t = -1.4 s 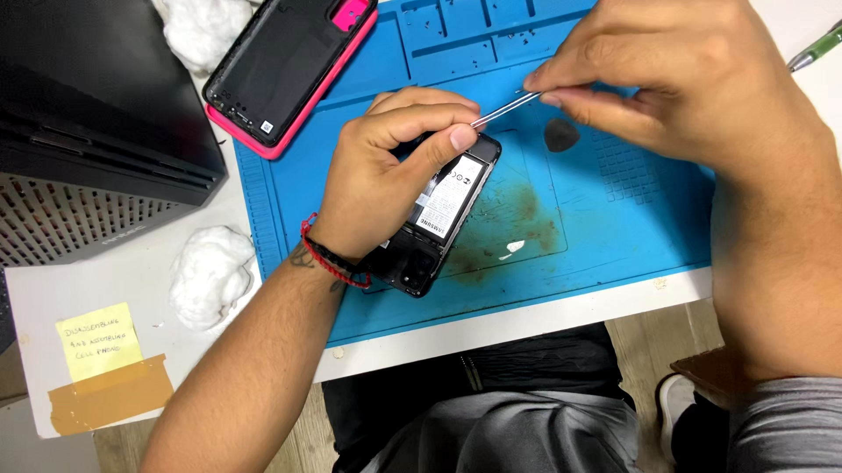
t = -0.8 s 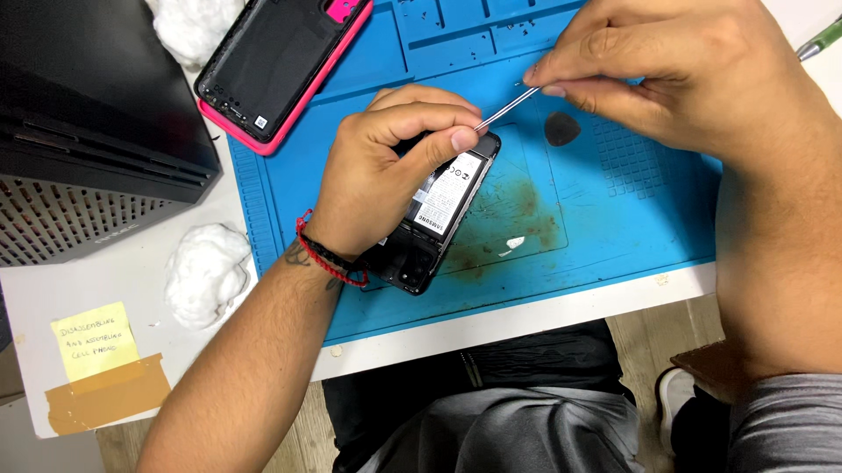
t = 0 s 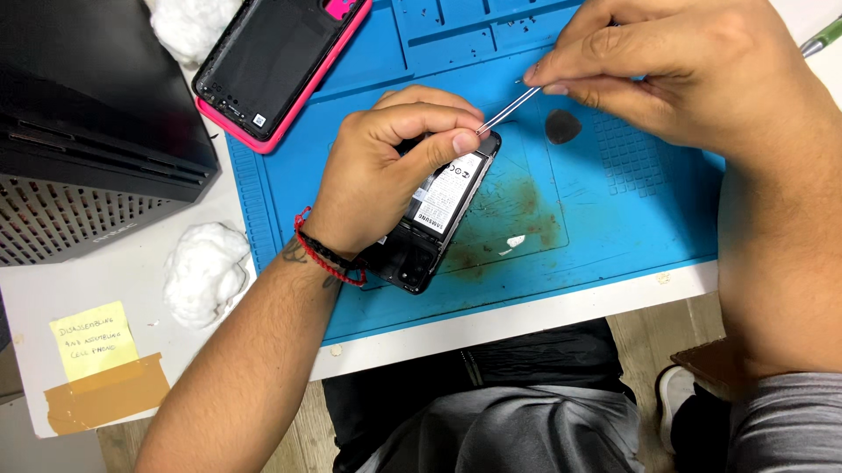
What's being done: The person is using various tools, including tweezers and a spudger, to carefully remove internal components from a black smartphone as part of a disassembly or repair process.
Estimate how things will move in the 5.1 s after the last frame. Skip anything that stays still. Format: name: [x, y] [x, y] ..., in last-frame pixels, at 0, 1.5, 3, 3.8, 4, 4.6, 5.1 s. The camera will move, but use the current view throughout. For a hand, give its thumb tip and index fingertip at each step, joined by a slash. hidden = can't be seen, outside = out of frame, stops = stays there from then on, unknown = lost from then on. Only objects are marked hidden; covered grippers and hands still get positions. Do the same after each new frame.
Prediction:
metal tweezers: [529, 95] [531, 90] [529, 94] [528, 93] [527, 95] [521, 97] [512, 110]
left hand: [476, 138]/[482, 135] [474, 137]/[485, 132] [475, 140]/[487, 134] [474, 139]/[485, 133] [474, 140]/[485, 134] [432, 117]/[443, 109] [442, 143]/[456, 137]
right hand: [553, 85]/[534, 78] [556, 79]/[543, 67] [553, 83]/[538, 74] [546, 89]/[535, 75] [547, 90]/[535, 78] [544, 95]/[527, 88] [530, 108]/[510, 106]

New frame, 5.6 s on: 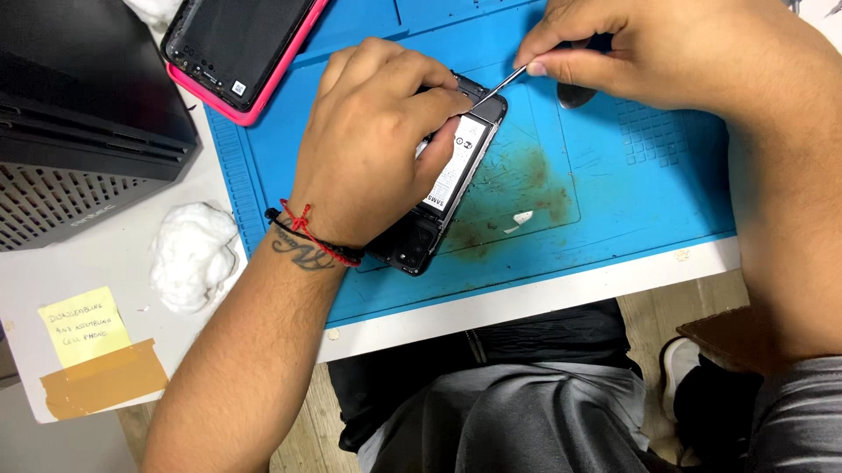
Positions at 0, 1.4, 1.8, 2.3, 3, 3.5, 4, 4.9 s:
metal tweezers: [520, 71] [545, 53] [563, 19] [733, 12] stops
thin black screwdriver: hidden [590, 23] [590, 23] [582, 12] [502, 73] [486, 66] [483, 68] hidden
left hand: [454, 117]/[461, 107] [450, 123]/[470, 113] [468, 135]/[464, 120] [462, 122]/[465, 120] [480, 99]/[475, 60] [474, 99]/[477, 95] [470, 101]/[474, 96] [479, 92]/[464, 96]
right hand: [537, 71]/[517, 68] [561, 53]/[548, 53] [592, 34]/[587, 13] [623, 10]/outside [516, 68]/[510, 60] [477, 84]/[492, 49] [474, 87]/[485, 54] [456, 89]/[502, 60]

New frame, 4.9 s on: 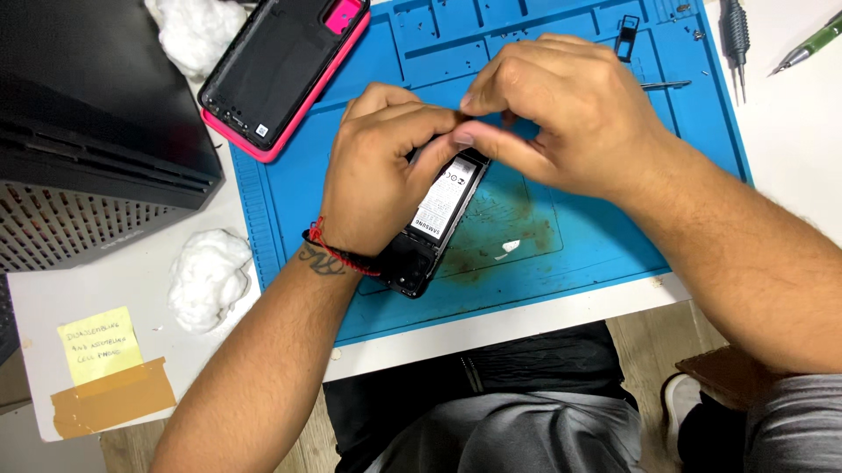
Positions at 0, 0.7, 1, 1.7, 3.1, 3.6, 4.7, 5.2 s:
opened black smartphone: [433, 210] [433, 210] [433, 210] [433, 210] [433, 210] [449, 191] [438, 200] [439, 198]
thin black screwdriver: hidden hidden hidden hidden [421, 95] hidden [408, 115] [407, 118]
left hand: [470, 138]/[458, 140] [475, 138]/[469, 136] [471, 139]/[481, 133] [472, 136]/[476, 131] [434, 106]/[442, 106] [471, 200]/[419, 160] [419, 120]/[384, 160] [420, 122]/[392, 159]
right hand: [450, 135]/[489, 112] [450, 139]/[472, 129] [455, 130]/[477, 123] [445, 139]/[482, 119] [472, 90]/[493, 53] [566, 63]/[572, 51] [544, 29]/[517, 35] [509, 42]/[518, 35]

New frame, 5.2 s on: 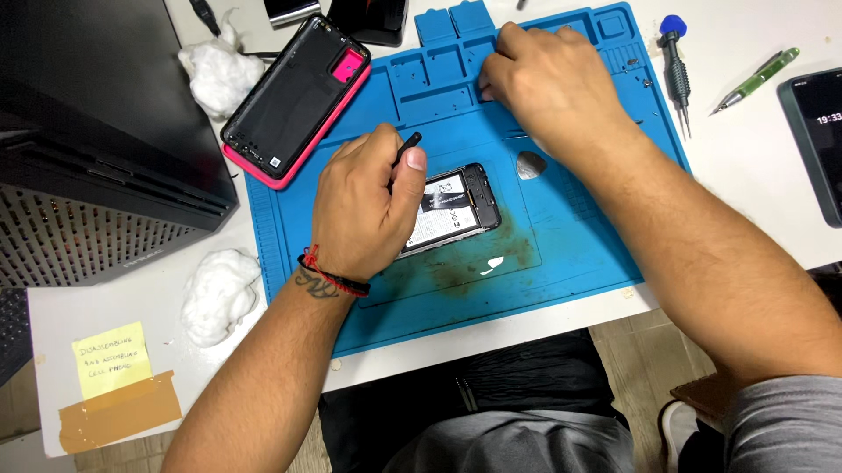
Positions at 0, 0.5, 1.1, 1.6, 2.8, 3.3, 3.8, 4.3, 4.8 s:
thin black screwdriver: [404, 148] [410, 150] [428, 156] stops
left hand: [415, 152]/[391, 183] [419, 154]/[395, 183] [427, 188]/[418, 182] [420, 182]/[413, 180] stops
right hand: [489, 88]/[497, 83] [484, 97]/[498, 90] [476, 160]/[474, 158] [473, 159]/[471, 161] [475, 162]/[476, 164] [478, 163]/[467, 163] [468, 162]/[473, 162] [470, 157]/[472, 160] [470, 165]/[467, 164]

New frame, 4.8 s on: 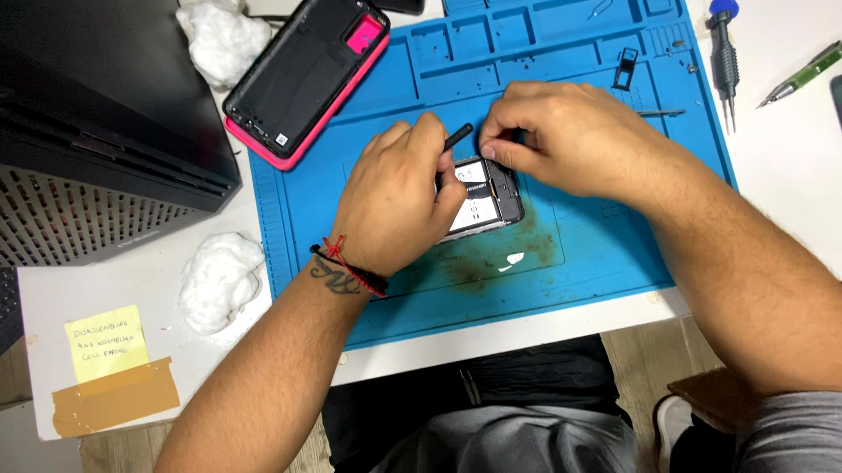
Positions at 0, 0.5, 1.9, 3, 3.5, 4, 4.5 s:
metal tweezers: [654, 113] [654, 113] [531, 118] [493, 124] [498, 133] [519, 149] [527, 147]
thin black screwdriver: [450, 142] [451, 141] [451, 143] [407, 113] [406, 111] [451, 137] [496, 163]
left hand: [441, 169]/[435, 165] [440, 171]/[433, 167] [454, 175]/[443, 170] [460, 138]/[415, 143] [465, 145]/[418, 140] [446, 176]/[450, 162] [488, 174]/[479, 180]
right hand: [491, 152]/[488, 150] [499, 151]/[478, 142] [531, 123]/[517, 113] [500, 125]/[495, 115] [503, 131]/[499, 127] [520, 151]/[512, 146] [523, 153]/[515, 149]

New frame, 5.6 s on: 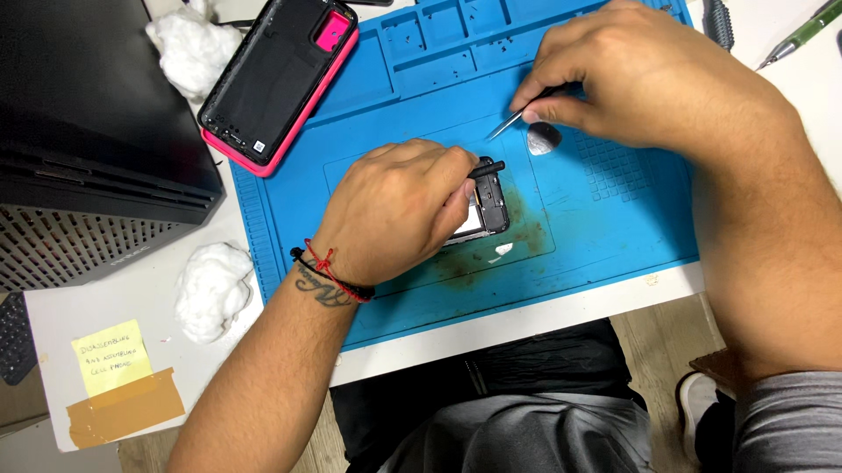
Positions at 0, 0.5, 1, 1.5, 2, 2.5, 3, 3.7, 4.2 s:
metal tweezers: [522, 112] [510, 134] [506, 137] [503, 138] [501, 140] [502, 140] [541, 84] stops
thin black screwdriver: [478, 172] [453, 152] [445, 138] [446, 138] [448, 142] [453, 147] [456, 147] [462, 131] [488, 126]
left hand: [464, 183]/[459, 179] [453, 162]/[440, 177] [446, 146]/[429, 169] [447, 149]/[428, 172] [450, 153]/[431, 169] [452, 159]/[441, 169] [458, 160]/[444, 170] [454, 161]/[452, 134] [438, 160]/[445, 124]
right hand: [531, 115]/[521, 110] [521, 141]/[510, 136] [515, 142]/[506, 140] [514, 141]/[505, 140] [510, 144]/[504, 137] [512, 141]/[503, 138] [551, 87]/[546, 77] [477, 110]/[468, 106] [491, 115]/[495, 102]

